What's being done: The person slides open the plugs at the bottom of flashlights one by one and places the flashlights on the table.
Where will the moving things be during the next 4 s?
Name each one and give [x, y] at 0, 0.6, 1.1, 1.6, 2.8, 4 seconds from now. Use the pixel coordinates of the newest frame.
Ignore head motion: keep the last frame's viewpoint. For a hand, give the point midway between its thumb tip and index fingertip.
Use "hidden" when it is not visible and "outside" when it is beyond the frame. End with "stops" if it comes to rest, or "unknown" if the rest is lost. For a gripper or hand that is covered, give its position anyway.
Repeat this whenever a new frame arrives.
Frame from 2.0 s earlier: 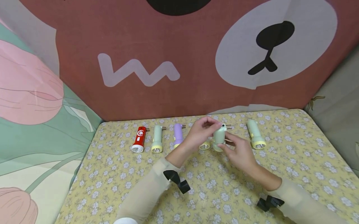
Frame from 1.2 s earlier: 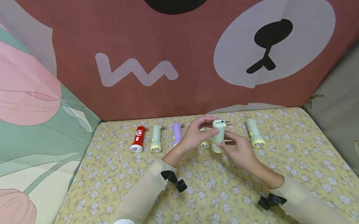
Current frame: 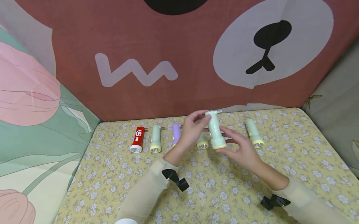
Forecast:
pale green flashlight with yellow rim: [215, 129] [216, 127] [217, 125] [220, 124] [225, 130] [225, 132]
left hand: [212, 114] [211, 115] [214, 116] [216, 116] [221, 124] [222, 127]
right hand: [221, 139] [223, 138] [223, 134] [226, 133] [229, 137] [230, 138]

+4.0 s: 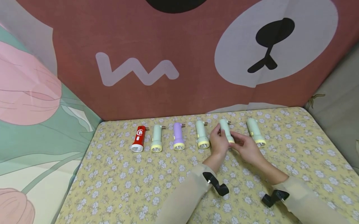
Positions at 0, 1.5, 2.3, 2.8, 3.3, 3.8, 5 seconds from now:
left hand: [223, 126] [225, 125] [237, 116] [248, 116] [249, 120] [253, 127] [256, 128]
right hand: [231, 137] [233, 137] [245, 137] [259, 135] [263, 135] [262, 137] [260, 138]

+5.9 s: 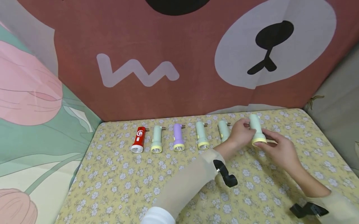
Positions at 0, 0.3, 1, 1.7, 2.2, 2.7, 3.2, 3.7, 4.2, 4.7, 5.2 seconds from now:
pale green flashlight with yellow rim: [257, 129] [252, 128] [241, 129] [225, 132] [214, 133] [210, 135] [208, 134] [206, 134] [207, 134] stops
left hand: [255, 124] [250, 123] [238, 124] [222, 126] [210, 125] [206, 123] [205, 123] [206, 122] [206, 122] [208, 124] [209, 125]
right hand: [261, 136] [257, 135] [244, 136] [228, 138] [218, 141] [213, 143] [212, 143] [213, 139] stops

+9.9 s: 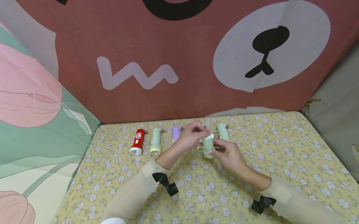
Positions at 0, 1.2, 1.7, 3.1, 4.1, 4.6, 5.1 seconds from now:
pale green flashlight with yellow rim: [208, 144] [210, 143] [211, 140] [207, 133] [209, 132] [214, 132] [224, 131]
left hand: [210, 133] [212, 130] [213, 132] [205, 118] [205, 122] [210, 122] [220, 120]
right hand: [209, 145] [211, 144] [212, 141] [214, 142] [216, 142] [220, 142] [231, 140]

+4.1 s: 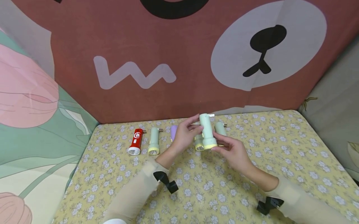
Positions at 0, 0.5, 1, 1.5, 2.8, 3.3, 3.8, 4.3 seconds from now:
pale green flashlight with yellow rim: [207, 131] [212, 131] [222, 130] [230, 127] [244, 124] [248, 125] [251, 129] [249, 131]
left hand: [203, 121] [208, 121] [218, 119] [226, 116] [240, 114] [244, 116] [247, 121] [246, 127]
right hand: [214, 141] [219, 141] [229, 139] [238, 137] [253, 133] [258, 133] [260, 134] [258, 137]

